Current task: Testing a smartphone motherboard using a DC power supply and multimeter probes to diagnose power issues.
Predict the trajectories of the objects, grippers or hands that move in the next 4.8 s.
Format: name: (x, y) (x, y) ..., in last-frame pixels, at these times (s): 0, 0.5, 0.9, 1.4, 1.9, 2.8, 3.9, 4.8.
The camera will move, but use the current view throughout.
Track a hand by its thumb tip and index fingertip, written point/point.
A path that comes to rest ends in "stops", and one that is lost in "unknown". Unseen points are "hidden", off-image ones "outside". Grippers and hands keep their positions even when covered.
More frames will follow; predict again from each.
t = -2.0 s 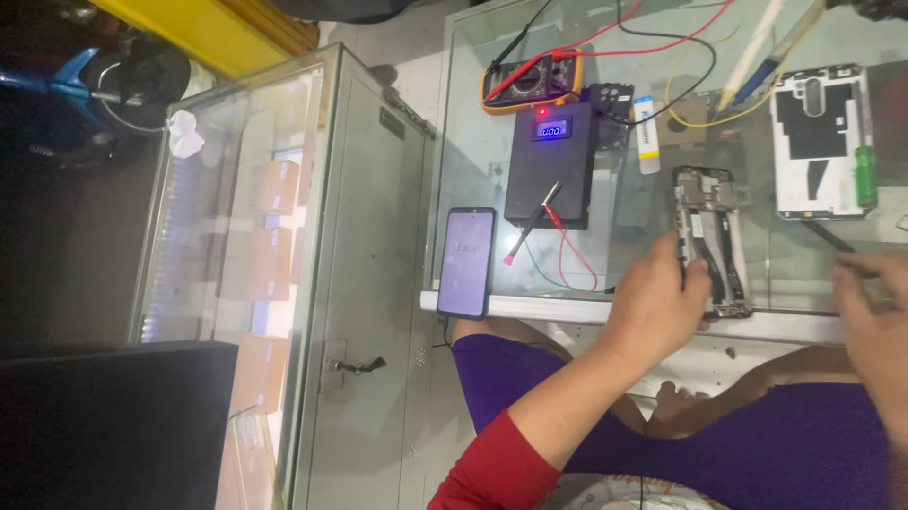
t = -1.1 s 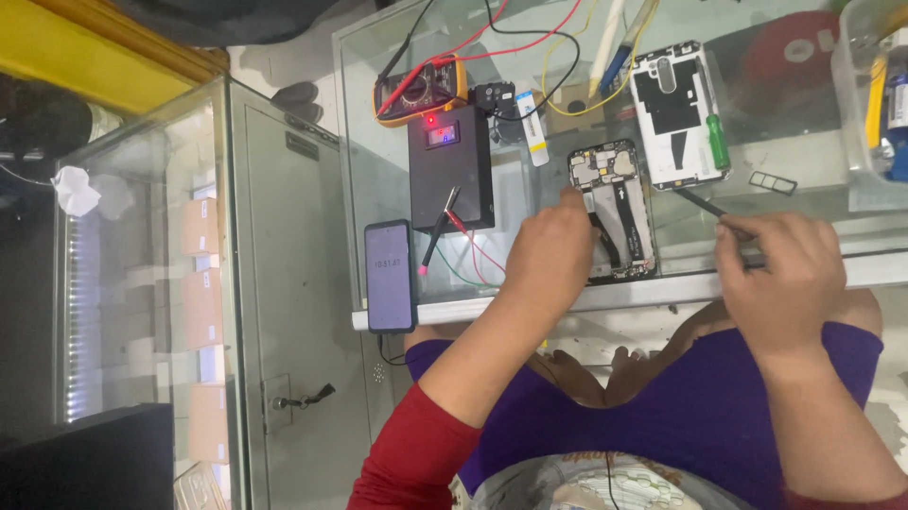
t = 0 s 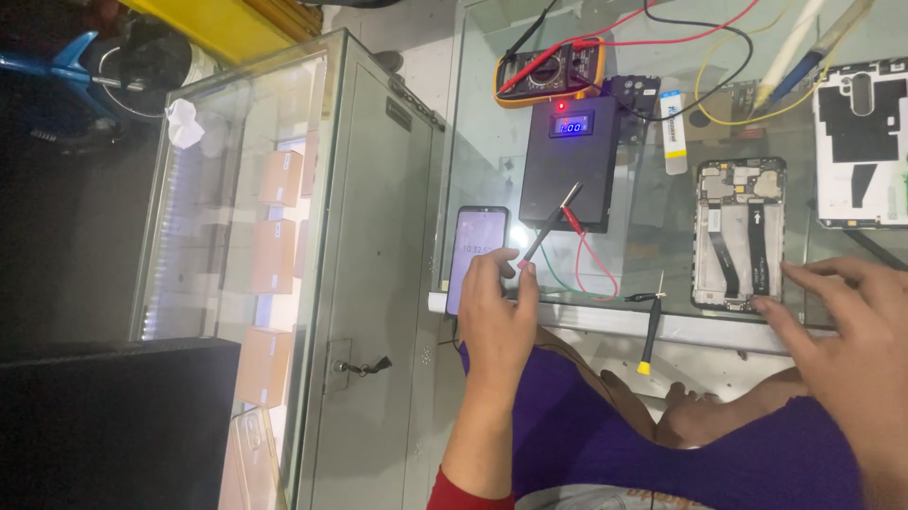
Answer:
black screwdriver with pink cap: (548, 227) (548, 227) (548, 227) (548, 227) (548, 227) (559, 229) (542, 278) (507, 156)
red alligator clip lead: (572, 220) (572, 220) (572, 220) (572, 220) (572, 220) (572, 220) (597, 281) (651, 228)
left hand: (525, 269)/(519, 259) (519, 139)/(527, 133) (537, 173)/(529, 178) (540, 97)/(543, 111) (563, 108)/(534, 116) (536, 250)/(521, 240) (539, 291)/(540, 279) (493, 161)/(492, 173)
right hand: (759, 299)/(789, 267) (784, 284)/(794, 264) (735, 223)/(717, 206) (645, 190)/(598, 183) (625, 213)/(603, 194) (632, 197)/(601, 185) (599, 288)/(596, 283) (657, 251)/(653, 248)

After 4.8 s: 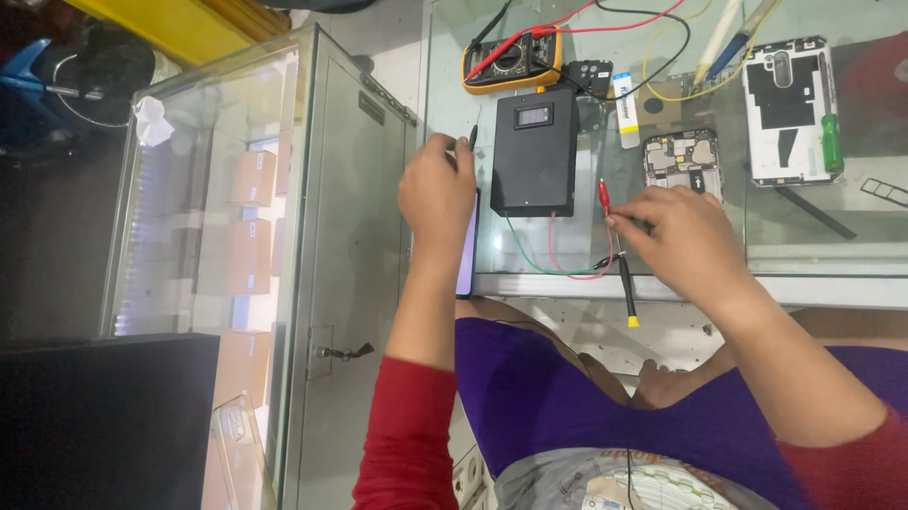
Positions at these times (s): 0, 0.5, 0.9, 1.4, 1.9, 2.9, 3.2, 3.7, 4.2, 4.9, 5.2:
black screwdriver with yellow cap: (626, 283) (626, 283) (616, 267) (611, 260) (614, 255) (617, 222) stops
red alligator clip lead: (604, 197) (633, 224) (651, 235) (638, 238) (640, 236) (616, 196) (639, 230) (620, 263) (578, 218) (584, 214) (584, 214)
black alligator clip with green wire: (603, 262) (604, 264) (586, 255) (578, 248) (578, 239) (557, 237) (573, 240) (599, 264) stops
left hand: (460, 144)/(460, 157) (602, 273)/(601, 253) (591, 261)/(587, 250) (589, 248)/(593, 235) (585, 240)/(584, 233) (565, 242)/(563, 230) (574, 255)/(569, 237) (574, 254)/(564, 239) (563, 244)/(568, 239) (587, 248)/(583, 255) (647, 349)/(642, 349)
right hand: (612, 220)/(610, 219) (624, 253)/(631, 248) (630, 272)/(633, 265) (610, 279)/(607, 274) (619, 270)/(611, 271) (619, 234)/(623, 236) (618, 273)/(616, 273) (593, 298)/(587, 298) (594, 343)/(572, 336) (716, 353)/(688, 337) (742, 270)/(740, 247)

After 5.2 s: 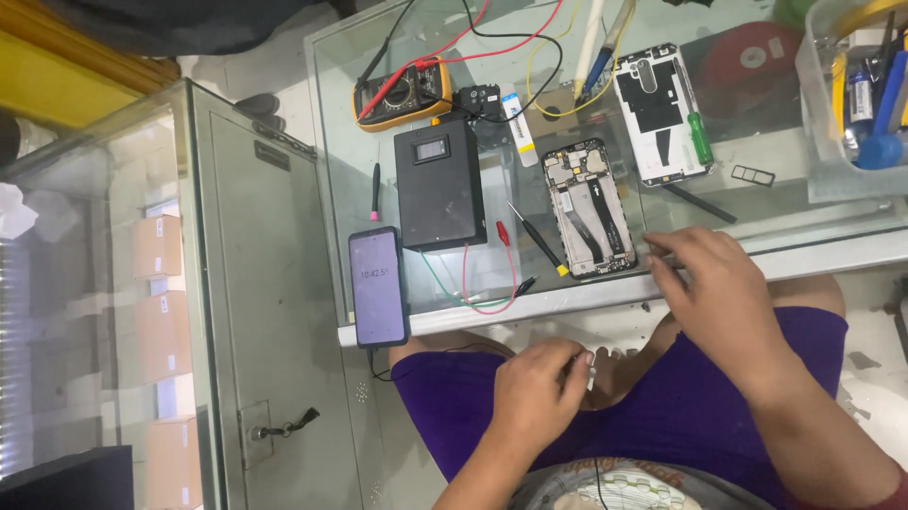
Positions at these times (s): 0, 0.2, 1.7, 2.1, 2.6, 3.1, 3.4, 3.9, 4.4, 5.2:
opened smartphone with exposed motherboard: (589, 208) (589, 208) (589, 201) (589, 200) (587, 208) (603, 206) (613, 200) (612, 210) (613, 208) (628, 202)
black alligator clip with green wire: (525, 286) (525, 286) (525, 286) (525, 286) (525, 286) (525, 286) (525, 286) (526, 284) (510, 270) (524, 281)
left hand: (582, 357)/(579, 356) (580, 353)/(578, 356) (569, 241)/(558, 218) (569, 222)/(540, 189) (574, 227)/(550, 194) (533, 234)/(528, 197) (502, 291)/(505, 279) (524, 285)/(525, 276) (510, 276)/(509, 262) (484, 279)/(495, 255)
right hand: (652, 263)/(646, 240) (626, 263)/(632, 231) (635, 212)/(625, 200) (628, 215)/(622, 198) (630, 211)/(620, 200) (638, 210)/(635, 196) (645, 204)/(647, 193) (648, 219)/(649, 199) (647, 212)/(643, 198) (667, 203)/(671, 187)

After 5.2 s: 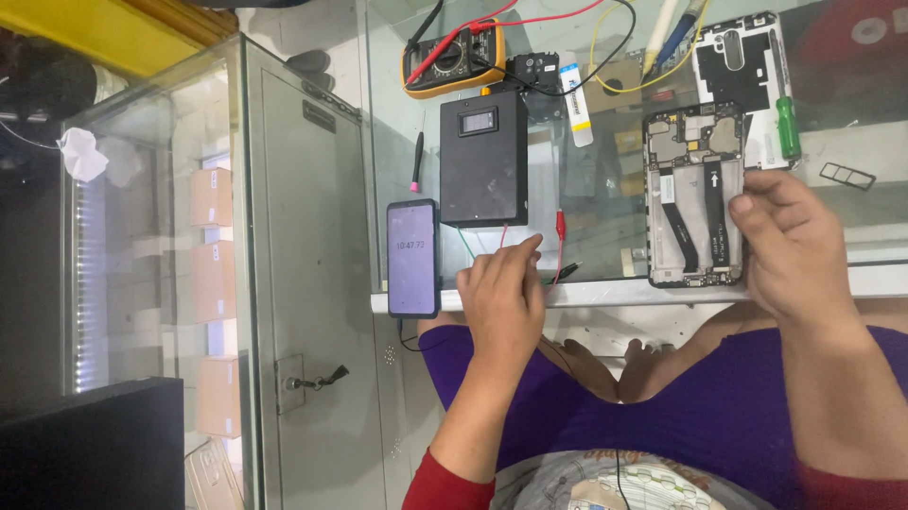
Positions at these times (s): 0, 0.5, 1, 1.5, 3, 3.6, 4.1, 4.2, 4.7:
opened smartphone with exposed motherboard: (694, 195) (691, 195) (691, 193) (674, 205) (637, 240) (643, 224) (641, 232) stops
red alligator clip lead: (560, 224) (594, 245) (592, 276) stops
black alligator clip with green wire: (567, 271) (566, 264) (565, 270) (541, 227) (552, 227) (573, 223) (575, 211) (574, 211) (560, 210)
left hand: (525, 264)/(540, 241) (582, 262)/(585, 259) (575, 285)/(558, 263) (534, 235)/(550, 219) (549, 238)/(553, 234) (567, 234)/(566, 227) (563, 223)/(561, 225) (566, 223)/(562, 223) (559, 226)/(558, 196)
right hand: (740, 200)/(747, 182) (734, 199)/(739, 182) (734, 197)/(740, 180) (719, 200)/(700, 192) (682, 236)/(665, 207) (685, 223)/(680, 189) (679, 224)/(663, 193) stops

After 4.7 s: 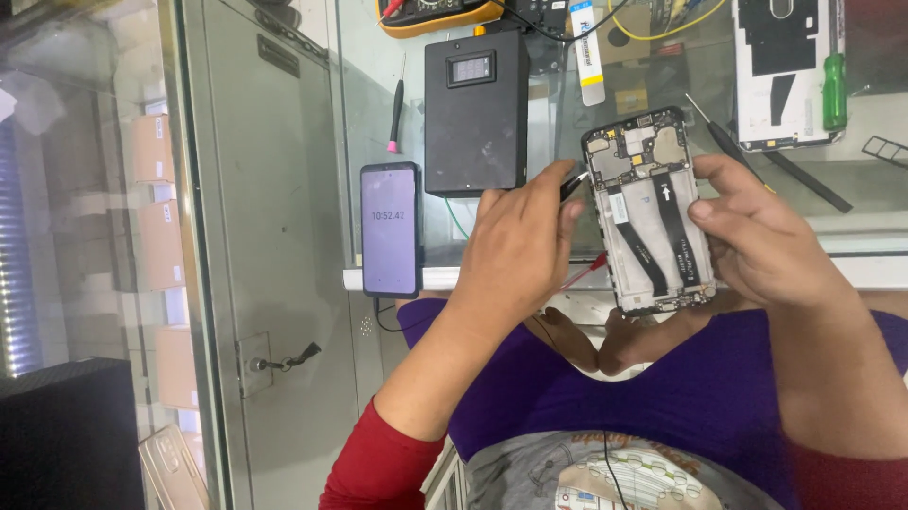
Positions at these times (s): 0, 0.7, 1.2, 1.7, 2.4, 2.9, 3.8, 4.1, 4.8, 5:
opened smartphone with exposed motherboard: (648, 213) (678, 210) (668, 211) (658, 209) (643, 211) (635, 206) (625, 214) (625, 216) (622, 182) (629, 162)
black alligator clip with green wire: (573, 184) (580, 202) (583, 198) (575, 192) (571, 186) (576, 173) (580, 164) (583, 164) (576, 137) (575, 130)
left hand: (572, 204)/(570, 168) (577, 219)/(572, 219) (576, 213)/(567, 227) (547, 207)/(557, 222) (556, 197)/(559, 200) (527, 209)/(555, 201) (538, 187)/(560, 191) (549, 187)/(562, 203) (562, 161)/(550, 187) (565, 153)/(553, 173)
right hand: (697, 208)/(686, 171) (714, 191)/(698, 155) (709, 197)/(688, 158) (704, 196)/(691, 158) (693, 211)/(677, 163) (682, 235)/(680, 168) (661, 256)/(672, 175) (658, 262)/(669, 174) (628, 243)/(661, 171) (635, 222)/(667, 159)

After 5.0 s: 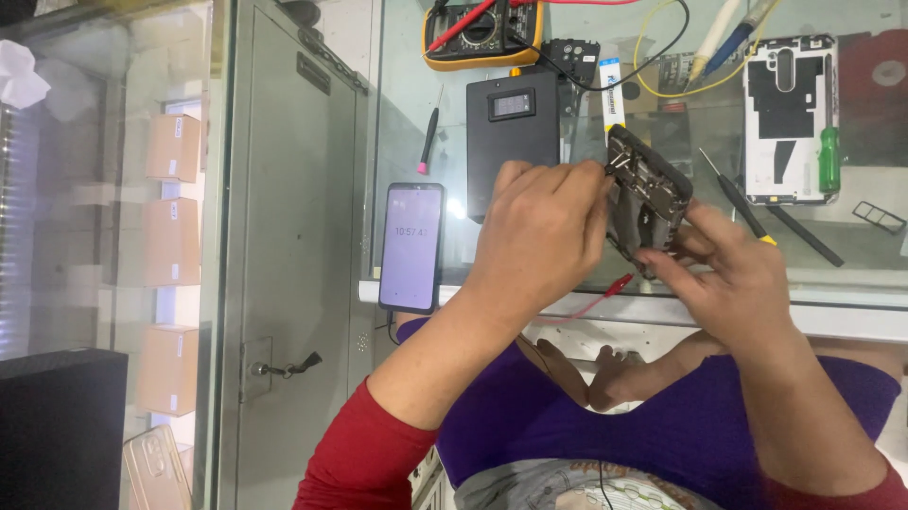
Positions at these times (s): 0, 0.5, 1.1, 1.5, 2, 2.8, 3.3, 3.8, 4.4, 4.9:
opened smartphone with exposed motherboard: (645, 203) (648, 176) (652, 184) (638, 200) (634, 199) (625, 226) stops
red alligator clip lead: (617, 286) (617, 286) (617, 286) (617, 286) (626, 300) (598, 298) (621, 294) (623, 280) (647, 280) (601, 280)
black alligator clip with green wire: (613, 169) (608, 157) (601, 149) (603, 141) (599, 143) (606, 169) stops
left hand: (598, 188)/(586, 205) (598, 177)/(583, 190) (607, 181)/(591, 121) (582, 307)/(587, 303) (612, 306)/(610, 298) (576, 304)/(587, 285) (584, 307)/(579, 283) (586, 299)/(594, 293) (607, 297)/(598, 257) (576, 291)/(588, 267)
right hand: (645, 258)/(680, 204) (656, 230)/(688, 191) (671, 220)/(705, 160) (656, 208)/(672, 156) (656, 204)/(666, 179) (676, 245)/(669, 228) (613, 286)/(608, 277) (612, 281)/(605, 284) (611, 279)/(601, 289) (720, 270)/(722, 252)

